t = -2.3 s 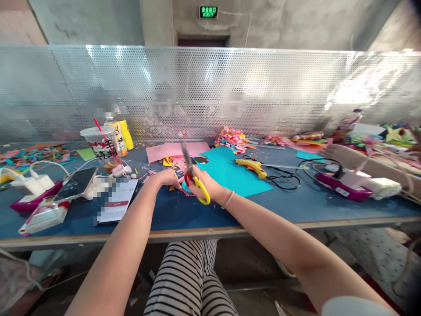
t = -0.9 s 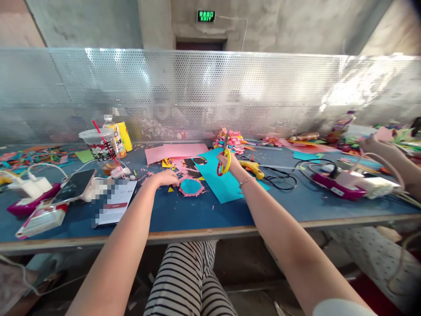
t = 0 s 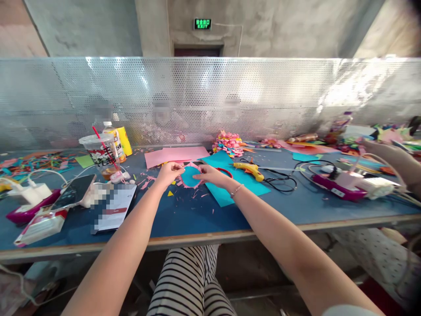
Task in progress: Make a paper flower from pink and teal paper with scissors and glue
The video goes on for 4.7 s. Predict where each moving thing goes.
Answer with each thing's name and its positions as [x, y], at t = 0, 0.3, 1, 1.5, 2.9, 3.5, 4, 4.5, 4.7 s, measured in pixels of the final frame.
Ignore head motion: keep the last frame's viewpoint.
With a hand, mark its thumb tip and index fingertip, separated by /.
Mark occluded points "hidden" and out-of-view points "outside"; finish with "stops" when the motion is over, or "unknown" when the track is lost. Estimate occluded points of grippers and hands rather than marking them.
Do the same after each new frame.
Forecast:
teal paper disc with pink border: [191, 176] [194, 170] [192, 168] [189, 162] [193, 166] [196, 168] [188, 167] [192, 168] [192, 168]
left hand: [186, 170]/[182, 170] [182, 168]/[182, 166] [188, 163]/[186, 164] [186, 163]/[181, 161] [189, 169]/[184, 162] [193, 173]/[188, 167] [184, 165]/[181, 163] [187, 164]/[185, 162] [187, 164]/[185, 164]
right hand: [193, 177]/[197, 175] [197, 171]/[200, 167] [207, 166]/[194, 166] [193, 174]/[188, 176] [199, 165]/[201, 164] [199, 163]/[199, 164] [217, 151]/[218, 151] [200, 161]/[203, 170] [200, 161]/[202, 168]

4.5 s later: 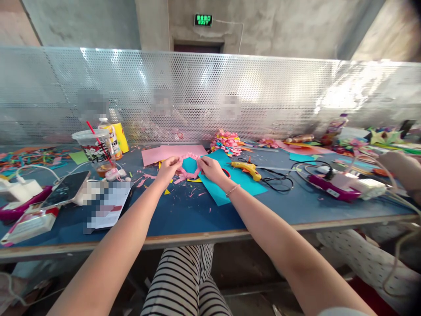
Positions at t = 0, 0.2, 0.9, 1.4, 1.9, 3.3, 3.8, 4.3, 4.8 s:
teal paper disc with pink border: [189, 166] [190, 166] [190, 173] [189, 175] [189, 176] [193, 170] [190, 165] [186, 158] [191, 156]
left hand: [184, 162]/[182, 160] [185, 162]/[183, 162] [186, 168]/[185, 161] [187, 165]/[187, 164] [188, 166]/[187, 166] [175, 162]/[173, 162] [186, 166]/[183, 164] [183, 163]/[180, 160] [187, 164]/[183, 164]
right hand: [198, 160]/[201, 168] [198, 159]/[200, 166] [196, 163]/[196, 166] [193, 165]/[193, 168] [192, 166]/[193, 169] [199, 160]/[200, 164] [200, 158]/[200, 157] [194, 163]/[197, 165] [201, 157]/[202, 159]

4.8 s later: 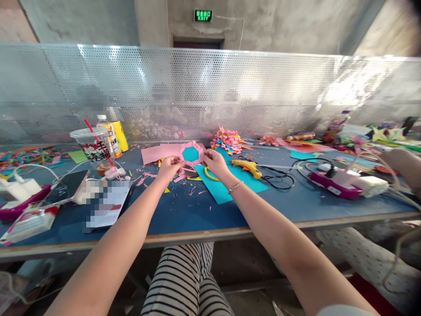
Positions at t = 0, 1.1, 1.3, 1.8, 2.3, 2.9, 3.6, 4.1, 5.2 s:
teal paper disc with pink border: [191, 154] [200, 150] [199, 150] [197, 151] [196, 153] stops
left hand: [186, 162]/[182, 162] [163, 158]/[163, 158] [168, 162]/[167, 160] [181, 174]/[183, 172] [183, 182]/[184, 185] [181, 172]/[183, 171] [181, 181]/[182, 184] [182, 179]/[182, 183] [185, 181]/[185, 182]
right hand: [201, 155]/[202, 157] [210, 152]/[210, 152] [209, 152]/[209, 152] [208, 153]/[207, 153] stops

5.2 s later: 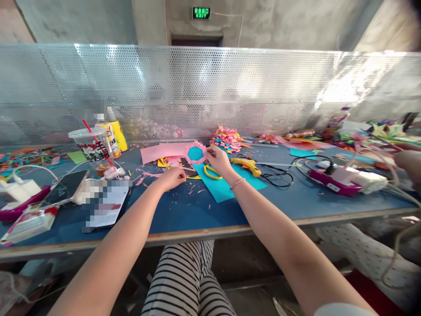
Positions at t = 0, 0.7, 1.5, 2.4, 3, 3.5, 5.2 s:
teal paper disc with pink border: [195, 154] [194, 155] [189, 160] [192, 167] [192, 171] [192, 171] [198, 171]
left hand: [185, 180]/[185, 181] [172, 162]/[177, 160] [182, 159]/[179, 158] [186, 162]/[182, 158] [188, 164]/[187, 160] [184, 162]/[185, 164] [187, 158]/[186, 170]
right hand: [205, 152]/[204, 153] [204, 153]/[203, 154] [199, 157]/[199, 156] [196, 159]/[197, 160] [193, 161]/[193, 162] [194, 160]/[194, 161] [197, 159]/[195, 161]

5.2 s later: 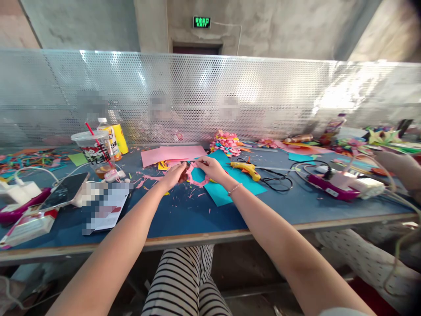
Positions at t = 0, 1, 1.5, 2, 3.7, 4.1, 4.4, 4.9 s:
teal paper disc with pink border: [198, 175] [198, 169] [198, 169] [215, 156] [205, 161] [200, 166] [196, 168] [193, 166]
thin pink paper strip: hidden hidden hidden hidden [176, 171] [176, 163] [184, 164] [184, 163]
left hand: [187, 162]/[186, 173] [197, 181]/[195, 165] [193, 175]/[193, 179] [188, 176]/[186, 183] [182, 167]/[176, 167] [177, 157]/[182, 165] [190, 168]/[188, 167] [187, 165]/[184, 165]
right hand: [197, 163]/[195, 165] [200, 158]/[199, 161] [197, 160]/[197, 163] [214, 146]/[213, 148] [209, 154]/[212, 154] [203, 158]/[206, 158] [200, 160]/[204, 160] [198, 161]/[202, 161]

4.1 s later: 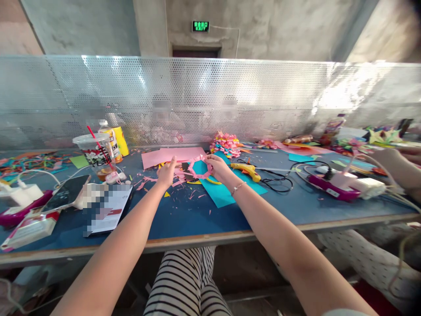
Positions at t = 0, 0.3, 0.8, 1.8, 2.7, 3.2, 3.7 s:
teal paper disc with pink border: [200, 168] [196, 169] [193, 168] [192, 174] [198, 170] [194, 183] [191, 190]
thin pink paper strip: [176, 165] [185, 166] [184, 164] [189, 164] [182, 172] stops
left hand: [178, 158]/[183, 167] [190, 169]/[188, 169] [187, 167]/[185, 167] [187, 168]/[185, 169] [179, 172]/[176, 170] [174, 179]/[177, 176] [174, 175]/[178, 169]
right hand: [203, 160]/[206, 160] [200, 162]/[204, 161] [198, 163]/[202, 163] [196, 164]/[199, 166] [200, 160]/[202, 163] [192, 174]/[191, 174] [193, 178]/[191, 177]

